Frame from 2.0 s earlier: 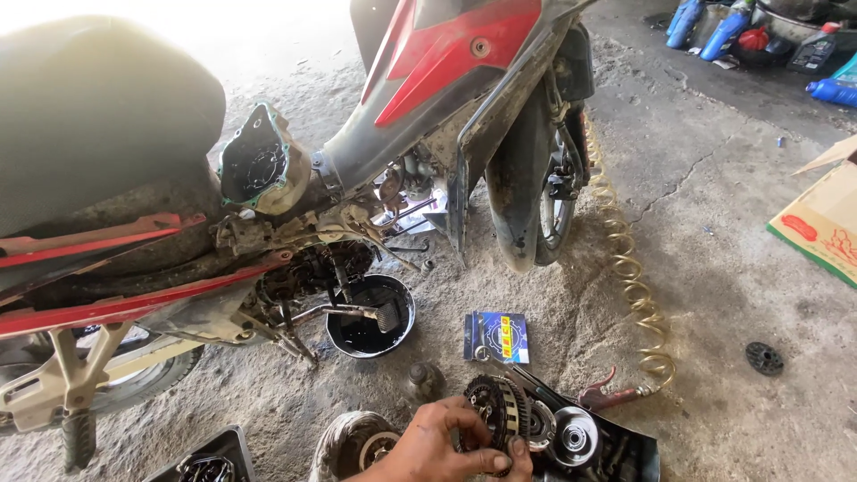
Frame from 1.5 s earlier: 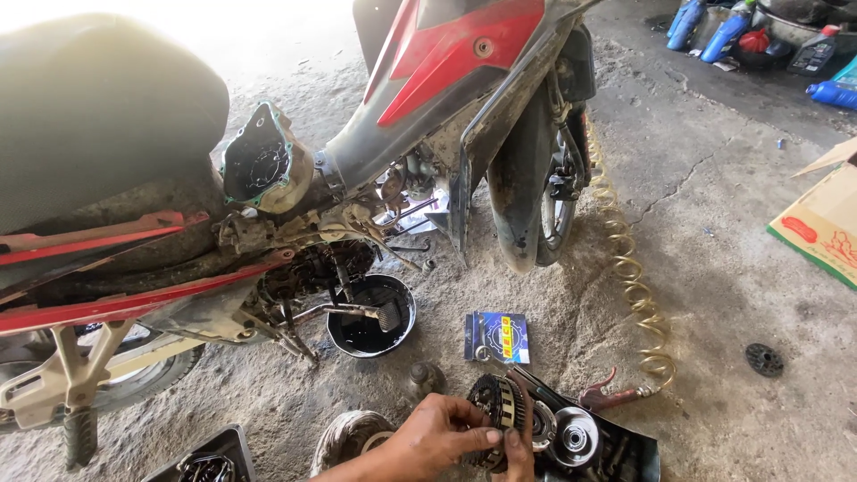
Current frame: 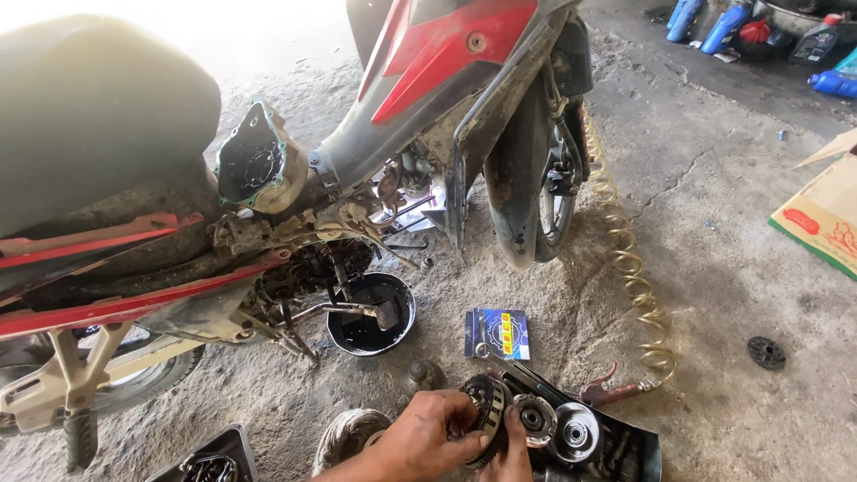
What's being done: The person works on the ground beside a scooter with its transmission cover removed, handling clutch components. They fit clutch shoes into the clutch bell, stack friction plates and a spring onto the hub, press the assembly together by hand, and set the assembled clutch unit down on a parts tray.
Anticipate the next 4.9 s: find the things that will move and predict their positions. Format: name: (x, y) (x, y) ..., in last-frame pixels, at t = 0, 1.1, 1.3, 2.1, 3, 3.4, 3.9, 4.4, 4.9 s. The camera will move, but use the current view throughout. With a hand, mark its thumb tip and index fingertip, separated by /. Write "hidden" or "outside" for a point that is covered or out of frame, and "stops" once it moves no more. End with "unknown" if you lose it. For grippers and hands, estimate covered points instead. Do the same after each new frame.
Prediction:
metal clutch hub: (490, 418) (501, 426) (501, 430) (514, 422) (547, 406) (508, 442) (509, 440) (496, 462) (496, 462)
stack of worn clutch plates: (478, 412) (487, 419) (487, 423) (413, 351) (453, 398) (465, 396) (470, 400) (490, 402) (490, 402)
left hand: (483, 441)/(465, 432) (491, 455)/(480, 443) (492, 462)/(476, 450) (404, 340)/(411, 342) (462, 405)/(454, 405) (470, 402)/(467, 404) (471, 397)/(472, 394) (465, 391)/(470, 385) (457, 393)/(458, 385)

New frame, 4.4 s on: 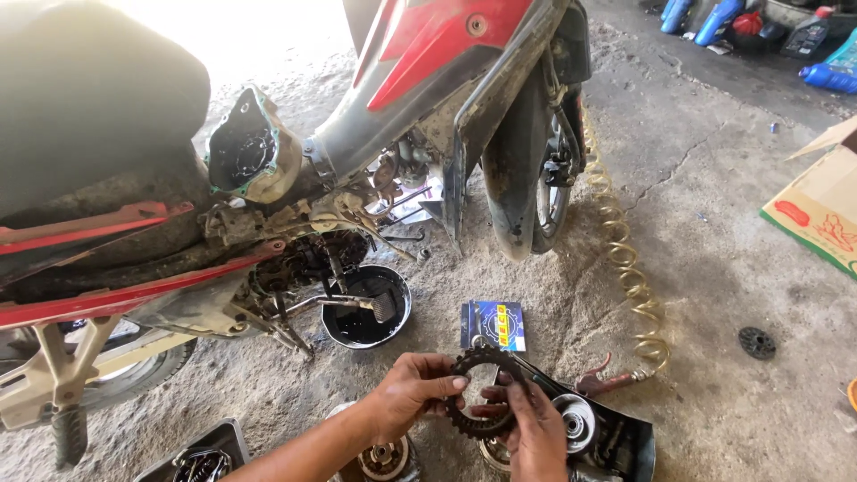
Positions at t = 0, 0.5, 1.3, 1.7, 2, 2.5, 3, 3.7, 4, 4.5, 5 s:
stack of worn clutch plates: (486, 392) (486, 393) (490, 398) (489, 400) (491, 399) (490, 396) (492, 399) (499, 406) (500, 415) (497, 420) (521, 408)
left hand: (462, 381)/(467, 376) (454, 384)/(455, 376) (449, 387)/(453, 378) (442, 383)/(445, 373) (442, 381)/(445, 363) (446, 381)/(448, 385) (441, 378)/(445, 382) (428, 373)/(434, 366) (459, 394)/(445, 372) (452, 397)/(435, 363) (435, 372)/(427, 343)
right hand: (532, 385)/(509, 374) (526, 398)/(535, 392) (528, 401)/(542, 398) (533, 397)/(533, 388) (534, 396)/(535, 388) (532, 397)/(536, 393) (550, 393)/(547, 384) (550, 386)/(536, 388) (542, 392)/(533, 388) (542, 397)/(526, 393) (530, 408)/(533, 388)

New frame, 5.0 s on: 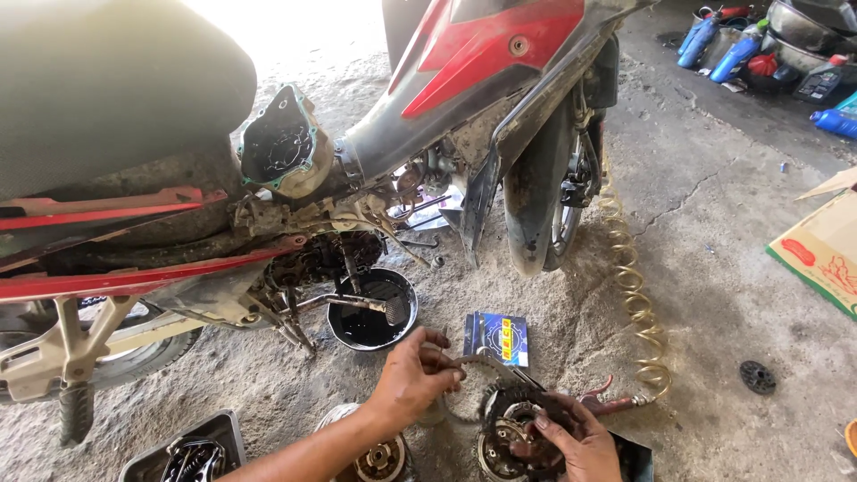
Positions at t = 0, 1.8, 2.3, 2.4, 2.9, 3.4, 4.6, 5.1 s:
stack of worn clutch plates: (533, 418) (561, 319) stops
blue clutch plate box: (497, 337) (529, 308) (547, 322) (542, 325) (532, 341) (527, 341) (578, 301) (544, 283)
clear plastic bag: hidden hidden hidden hidden hidden hidden (495, 349) (522, 343)
stack of new friction plates: hidden hidden hidden hidden hidden hidden (493, 352) (522, 345)
right hand: (542, 418)/(544, 399) (556, 349)/(526, 284) (577, 377)/(547, 302) (567, 381)/(551, 307) (566, 390)/(538, 333) (559, 367)/(529, 328) (603, 366)/(584, 291) (545, 335)/(533, 334)

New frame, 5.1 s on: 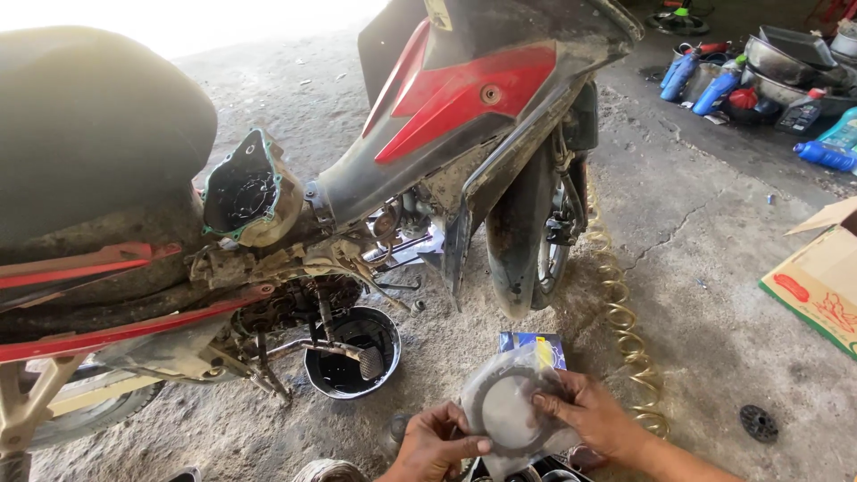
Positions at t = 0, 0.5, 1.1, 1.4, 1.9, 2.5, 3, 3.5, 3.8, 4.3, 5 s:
clear plastic bag: (513, 408) (518, 420) (521, 437) (498, 405) (517, 451) (521, 473) (523, 477) (574, 429) (561, 461) (539, 470) (505, 419)
stack of new friction plates: (513, 411) (518, 426) (525, 447) (500, 425) (517, 460) (521, 478) (523, 481) (575, 431) (557, 462) (537, 473) (501, 442)
left hand: (478, 442)/(467, 430) (476, 422)/(461, 418) (496, 415)/(494, 406) (499, 404)/(496, 406) (500, 421)/(488, 369) (503, 458)/(511, 440) (505, 466)/(508, 451) outside (508, 433)/(504, 430) (510, 459)/(509, 456) (497, 435)/(502, 422)
right hand: (537, 401)/(525, 397) (537, 400)/(533, 410) (529, 418)/(520, 406) (496, 440)/(498, 386) (526, 426)/(529, 426) (524, 459)/(522, 452) (523, 454)/(535, 458) (580, 370)/(583, 386) (541, 414)/(539, 414) (523, 437)/(521, 431) (504, 434)/(516, 436)

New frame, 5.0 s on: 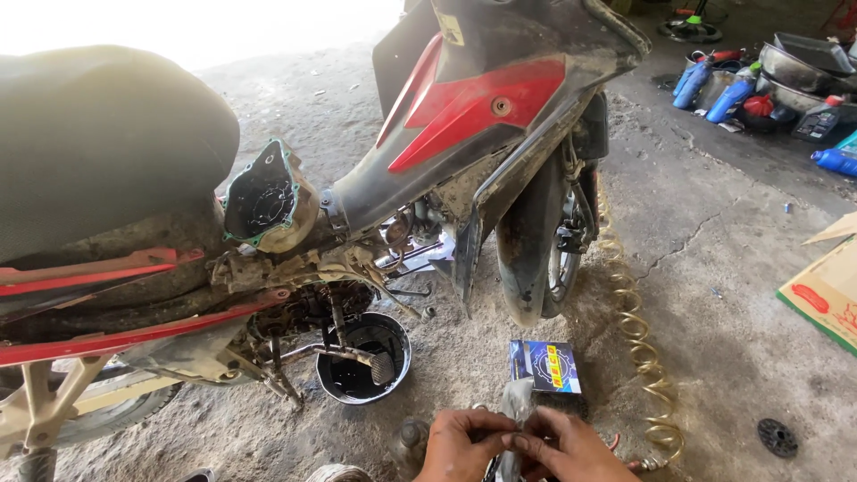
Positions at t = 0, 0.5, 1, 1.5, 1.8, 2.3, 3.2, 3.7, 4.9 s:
clear plastic bag: (516, 426) (519, 429) (516, 466) (518, 467) (513, 469) (521, 479) (503, 436) (503, 446) hidden
stack of new friction plates: (512, 449) (514, 450) hidden hidden hidden hidden (499, 437) (487, 430) hidden
left hand: (508, 441)/(512, 428) (505, 443)/(512, 423) (506, 463)/(511, 438) (508, 471)/(516, 463) (505, 470)/(512, 458) outside/(497, 471) (499, 465)/(505, 445) (497, 459)/(501, 440) outside
right hand: (515, 440)/(527, 442) (528, 465)/(522, 441) (532, 475)/(523, 446) (539, 477)/(534, 456) outside/(533, 462) outside/(524, 469) outside/(528, 463) (527, 480)/(533, 452) outside/(521, 475)

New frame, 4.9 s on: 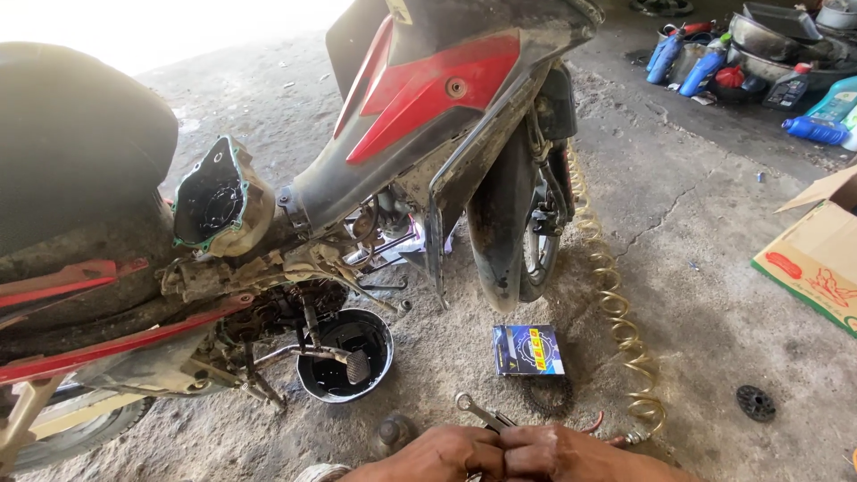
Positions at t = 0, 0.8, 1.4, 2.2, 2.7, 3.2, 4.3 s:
clear plastic bag: hidden hidden (513, 456) (512, 384) (545, 326) (527, 370) (527, 370)
stack of new friction plates: hidden hidden (512, 453) (649, 303) (614, 344) (639, 381) (576, 417)
single friction plate ring: hidden hidden hidden (459, 439) (483, 407) (517, 463) hidden
left hand: outside (496, 481)/(481, 467) (522, 450)/(509, 436) (486, 406)/(479, 407) (489, 384)/(482, 371) outside/(523, 465) (526, 367)/(524, 344)
right hand: (508, 480)/(501, 466) (530, 477)/(521, 462) (528, 463)/(510, 454) (665, 291)/(657, 303) (593, 330)/(591, 324) (620, 371)/(623, 380) (620, 406)/(592, 405)

